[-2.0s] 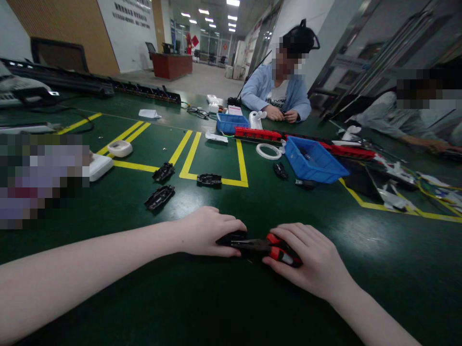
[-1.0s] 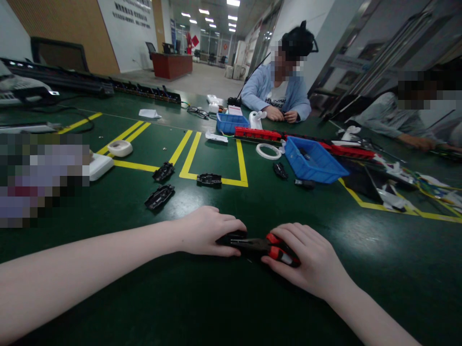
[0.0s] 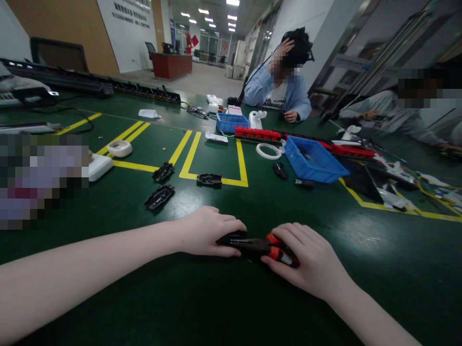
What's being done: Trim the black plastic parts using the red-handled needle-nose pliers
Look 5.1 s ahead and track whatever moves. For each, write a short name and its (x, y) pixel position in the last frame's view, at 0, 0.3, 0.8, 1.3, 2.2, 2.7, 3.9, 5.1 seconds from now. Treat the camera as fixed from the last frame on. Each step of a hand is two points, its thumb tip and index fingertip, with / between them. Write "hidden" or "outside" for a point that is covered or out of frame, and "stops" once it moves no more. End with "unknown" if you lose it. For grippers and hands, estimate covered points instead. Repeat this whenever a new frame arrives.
right hand: (266, 254)/(270, 237) (268, 254)/(272, 237) (267, 255)/(268, 237) (269, 252)/(271, 233) (269, 251)/(273, 232) (269, 252)/(272, 234) (272, 248)/(273, 228) (270, 251)/(272, 234)

